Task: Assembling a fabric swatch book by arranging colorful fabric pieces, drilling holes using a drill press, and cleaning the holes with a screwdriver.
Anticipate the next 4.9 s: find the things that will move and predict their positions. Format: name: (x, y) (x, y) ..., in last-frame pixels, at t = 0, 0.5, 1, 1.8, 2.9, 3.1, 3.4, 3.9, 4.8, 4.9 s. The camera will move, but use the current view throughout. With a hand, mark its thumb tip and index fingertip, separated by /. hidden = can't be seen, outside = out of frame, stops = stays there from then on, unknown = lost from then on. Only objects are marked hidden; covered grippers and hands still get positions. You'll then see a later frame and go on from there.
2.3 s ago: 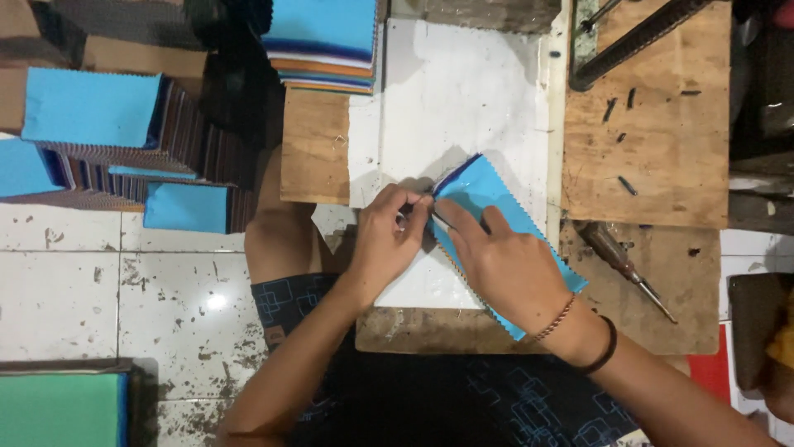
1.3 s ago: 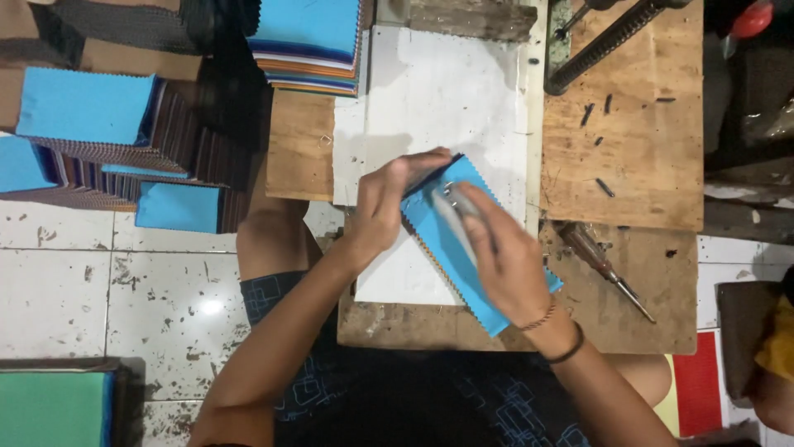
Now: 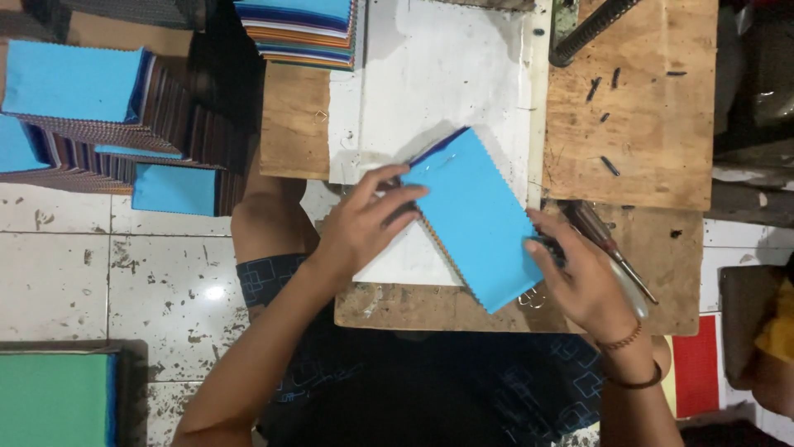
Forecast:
blue-topped fabric swatch stack with binder clip: (475, 220) (481, 186) (477, 187) (462, 172) (461, 169) (460, 169) (462, 170) (469, 171) (493, 87) (497, 65)
left hand: (416, 218)/(428, 190) (423, 221)/(426, 189) (404, 240)/(425, 225) (425, 270)/(423, 251) (400, 241)/(381, 208) (402, 241)/(378, 207) (399, 240)/(376, 208) (398, 237)/(408, 216) (413, 136)/(432, 101) (416, 117)/(433, 79)
right hand: (526, 245)/(527, 217) (548, 199)/(560, 173) (544, 178)/(532, 149) (526, 195)/(532, 163) (413, 227)/(413, 218) (411, 226)/(411, 215) (414, 222)/(412, 214) (422, 227)/(419, 222) (539, 141)/(558, 113) (539, 122)/(562, 92)

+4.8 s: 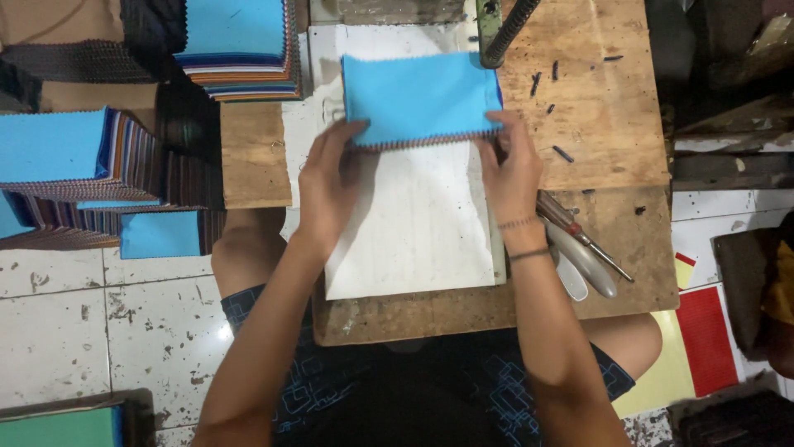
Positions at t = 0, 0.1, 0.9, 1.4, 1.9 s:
blue-topped fabric swatch stack with binder clip: (422, 99) (422, 79) (417, 47) stops
left hand: (356, 155)/(364, 120) (357, 137)/(363, 100) (359, 104)/(357, 61) stops
right hand: (481, 143)/(490, 115) (478, 125)/(491, 95) (505, 62)/(503, 46) (503, 56)/(499, 47) (517, 46)/(505, 77)

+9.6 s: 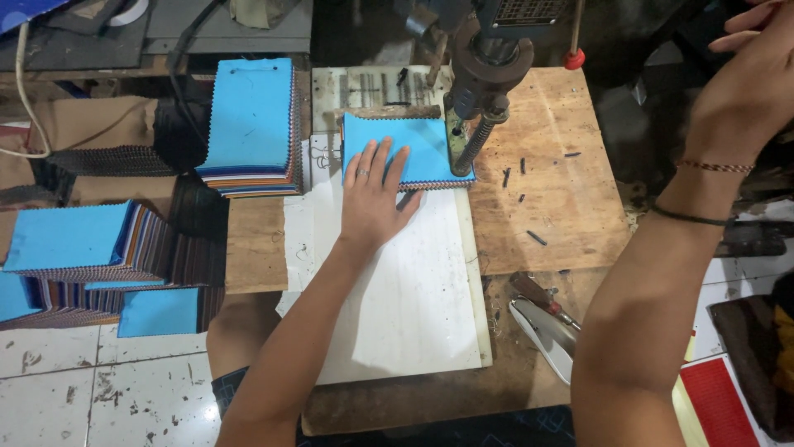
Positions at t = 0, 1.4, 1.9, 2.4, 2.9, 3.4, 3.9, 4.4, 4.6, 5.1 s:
drill press feed handle with red knobs: (577, 35) (574, 33) (573, 33) (572, 33) (571, 33) (737, 24) (732, 26) (726, 33) (722, 34) (713, 36)
right hand: outside/(746, 10) (785, 25)/(737, 18) (780, 30)/(737, 19) (778, 27)/(734, 19) (771, 36)/(725, 38) (770, 38)/(728, 33) (758, 42)/(723, 40) (754, 46)/(720, 39) (753, 49)/(724, 35) (746, 59)/(716, 45)

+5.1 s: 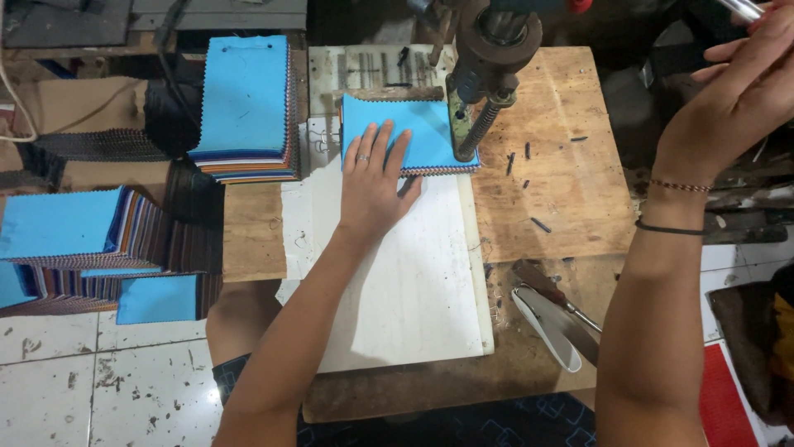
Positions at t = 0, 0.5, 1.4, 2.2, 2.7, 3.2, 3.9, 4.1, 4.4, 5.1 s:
drill press feed handle with red knobs: (742, 9) (733, 9) (713, 5) (704, 8) (708, 10) (689, 22) (679, 30) (675, 30) (669, 31) (663, 35)
right hand: (777, 34)/(743, 19) (775, 37)/(752, 8) (772, 39)/(755, 17) (767, 40)/(741, 28) (666, 8)/(738, 52) outside/(694, 36) outside/(671, 56) outside/(687, 68) outside/(680, 68) (637, 7)/(666, 64)

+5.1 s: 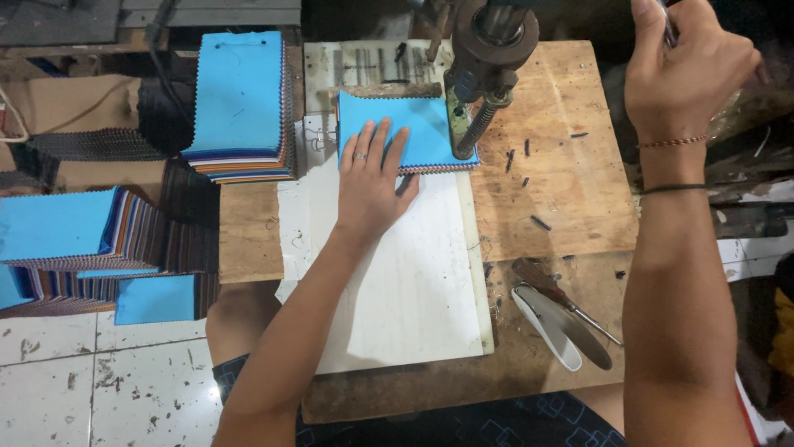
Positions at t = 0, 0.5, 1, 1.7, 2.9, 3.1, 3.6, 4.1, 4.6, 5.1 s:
drill press feed handle with red knobs: (667, 25) (662, 25) (660, 25) (656, 27) (647, 18) (644, 8) outside (639, 4) stops
right hand: outside/(670, 55) outside/(665, 58) outside/(666, 61) (640, 3)/(658, 61) (638, 9)/(648, 59) (638, 7)/(646, 58) (637, 6)/(643, 60) stops

